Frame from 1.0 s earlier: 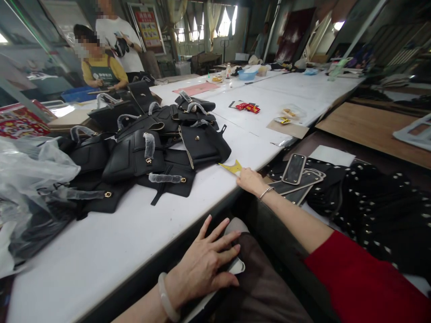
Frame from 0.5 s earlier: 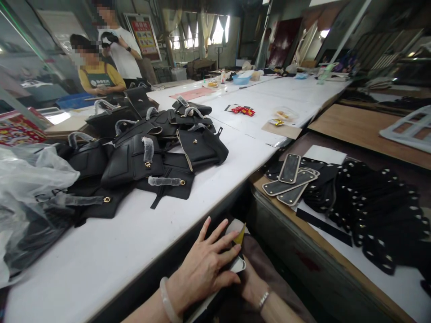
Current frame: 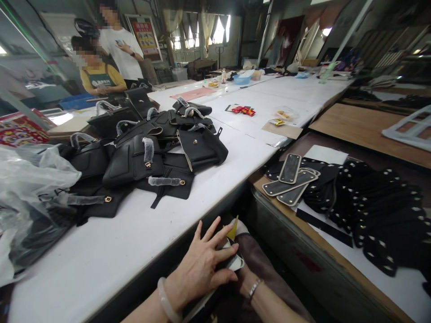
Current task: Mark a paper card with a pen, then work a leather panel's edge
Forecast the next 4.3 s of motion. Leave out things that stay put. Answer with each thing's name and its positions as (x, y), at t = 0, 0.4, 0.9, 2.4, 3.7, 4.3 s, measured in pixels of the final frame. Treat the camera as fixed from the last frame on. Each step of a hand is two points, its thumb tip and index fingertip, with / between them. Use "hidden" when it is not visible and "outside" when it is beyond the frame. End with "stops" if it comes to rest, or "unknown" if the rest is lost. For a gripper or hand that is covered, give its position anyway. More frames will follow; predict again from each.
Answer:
yellow notched scraper tool: (233, 231) (278, 266) (250, 277) (247, 274) (262, 270) (246, 248)
black leather bag with white-edged panel: (215, 292) (212, 293) (218, 286) (220, 274) (202, 291) (203, 288)
left hand: (236, 282)/(242, 248) (236, 283)/(242, 248) (237, 279)/(239, 249) (227, 270)/(238, 256) (222, 235)/(230, 238) (222, 240)/(229, 237)
right hand: (228, 240)/(222, 245) (275, 271)/(280, 276) (252, 270)/(255, 285) (248, 265)/(247, 282) (252, 271)/(248, 298) (239, 250)/(236, 236)

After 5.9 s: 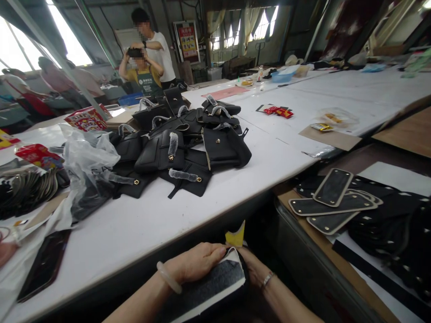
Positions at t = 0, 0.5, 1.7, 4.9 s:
yellow notched scraper tool: (236, 238) hidden (244, 248) (244, 253)
black leather bag with white-edged panel: (207, 287) (202, 297) (203, 287) (224, 285)
left hand: (228, 248)/(234, 263) (227, 251)/(226, 272) (225, 250)/(235, 238) (246, 269)/(244, 265)

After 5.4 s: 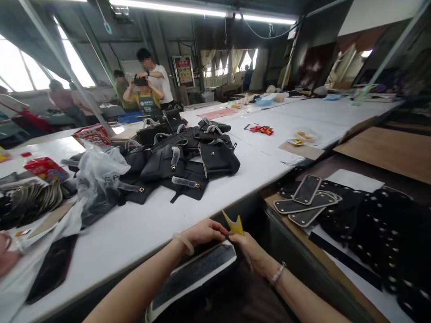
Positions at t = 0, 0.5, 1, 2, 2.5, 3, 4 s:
yellow notched scraper tool: (234, 232) (233, 228) (233, 228) (244, 235) hidden hidden (156, 270)
black leather bag with white-edged panel: (195, 274) (200, 272) (201, 277) (209, 271) (197, 275) (178, 280) (166, 287)
left hand: (225, 241)/(230, 237) (222, 240)/(230, 236) (223, 241)/(228, 239) (172, 230)/(179, 228) (140, 290)/(161, 276) (144, 290)/(153, 274) (142, 296)/(141, 276)

